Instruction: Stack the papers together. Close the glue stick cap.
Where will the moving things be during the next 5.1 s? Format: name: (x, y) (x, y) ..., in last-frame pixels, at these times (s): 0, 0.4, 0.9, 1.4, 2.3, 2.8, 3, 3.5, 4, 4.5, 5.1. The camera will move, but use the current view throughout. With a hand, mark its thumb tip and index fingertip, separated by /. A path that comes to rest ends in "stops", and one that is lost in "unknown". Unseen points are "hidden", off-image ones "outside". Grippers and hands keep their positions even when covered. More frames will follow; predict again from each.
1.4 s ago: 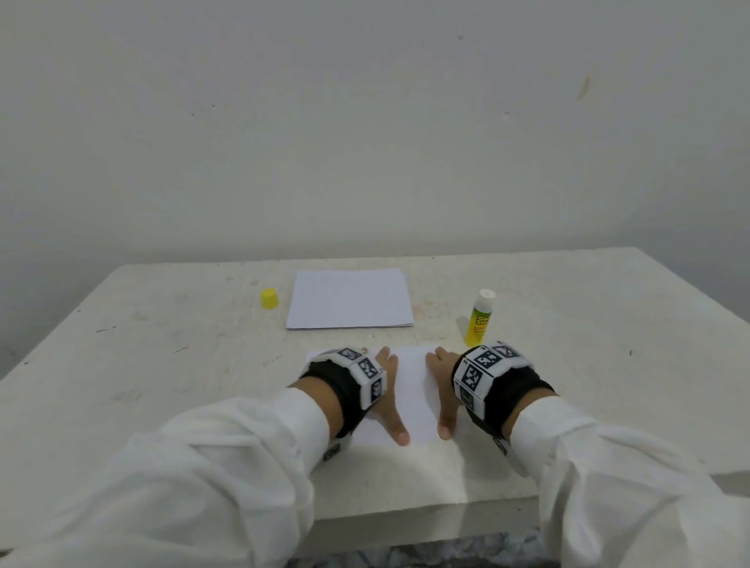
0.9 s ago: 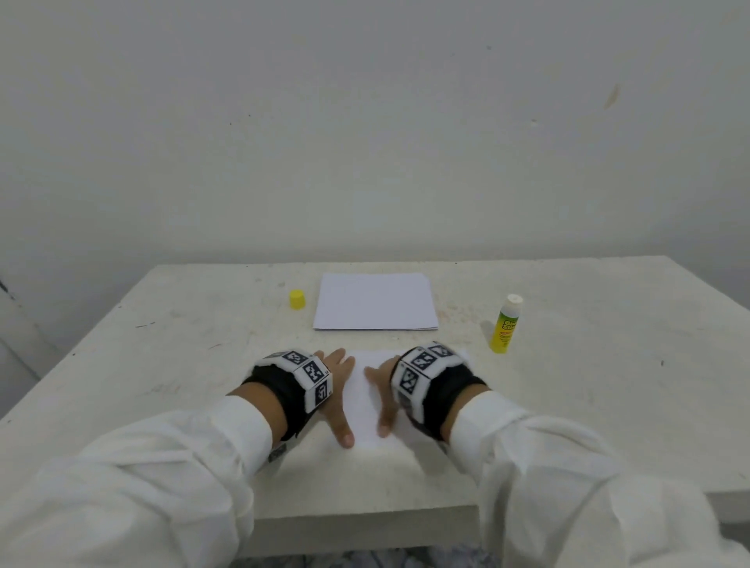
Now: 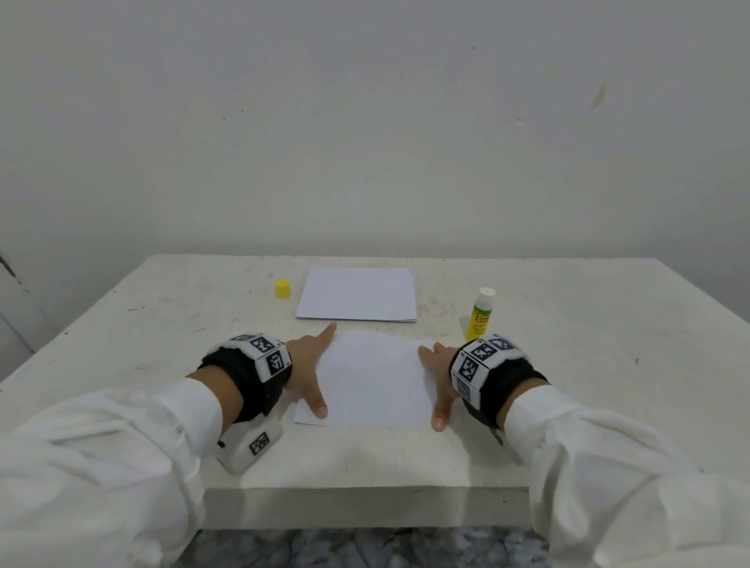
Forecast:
white paper sheet: (370, 379) (363, 352) (338, 274) (338, 268) (358, 253) stops
yellow glue stick: (480, 315) (480, 315) (480, 315) (480, 315) (431, 300) (357, 270) (351, 269) (349, 267) (344, 266) (339, 267) (263, 304)
left hand: (327, 411)/(325, 318) (304, 347)/(318, 332) (327, 321)/(312, 292) (322, 327)/(302, 313) (436, 291)/(436, 290) (353, 261)/(358, 259) (347, 258)/(352, 257) (342, 255)/(348, 253) (336, 253)/(342, 252) (330, 253)/(337, 251) (262, 291)/(259, 289)
right hand: (429, 434)/(417, 344) (410, 367)/(427, 361) (371, 321)/(400, 284) (373, 330)/(397, 305) (443, 300)/(437, 323) (372, 276)/(371, 290) (366, 282)/(364, 287) (359, 290)/(370, 279) (353, 287)/(363, 281) (358, 269)/(344, 290) (318, 276)/(312, 271)

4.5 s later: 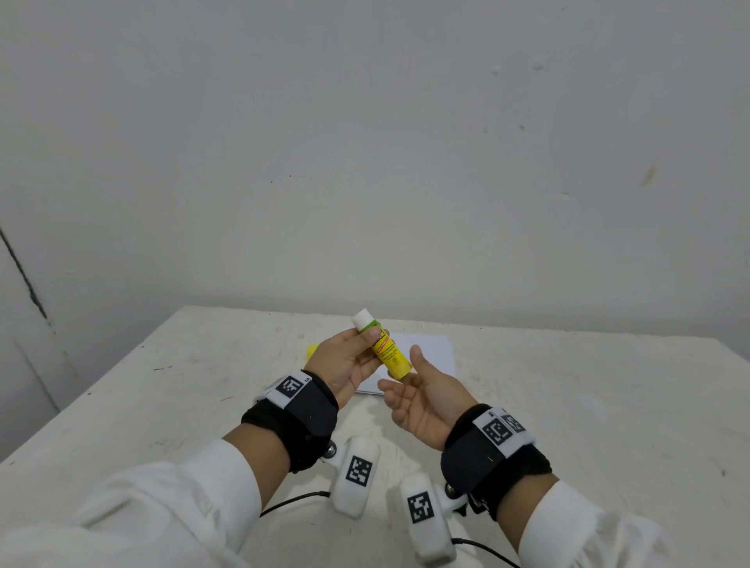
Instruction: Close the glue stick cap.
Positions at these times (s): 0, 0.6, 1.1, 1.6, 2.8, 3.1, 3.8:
yellow glue stick: (383, 344) (296, 377) (277, 379) (362, 382) (396, 389) stops
yellow glue cap: (312, 351) (312, 351) (308, 359) (366, 343) (398, 359) stops
left hand: (376, 329)/(383, 327) (297, 361)/(295, 360) (282, 369)/(279, 367) (368, 383)/(369, 372) (403, 390)/(401, 381) (397, 376)/(403, 375) (395, 358)/(404, 365)
right hand: (404, 348)/(388, 370) (355, 346)/(348, 339) (313, 351)/(304, 343) (370, 345)/(360, 329) (385, 360)/(406, 362) (401, 367)/(390, 346) (400, 376)/(388, 353)

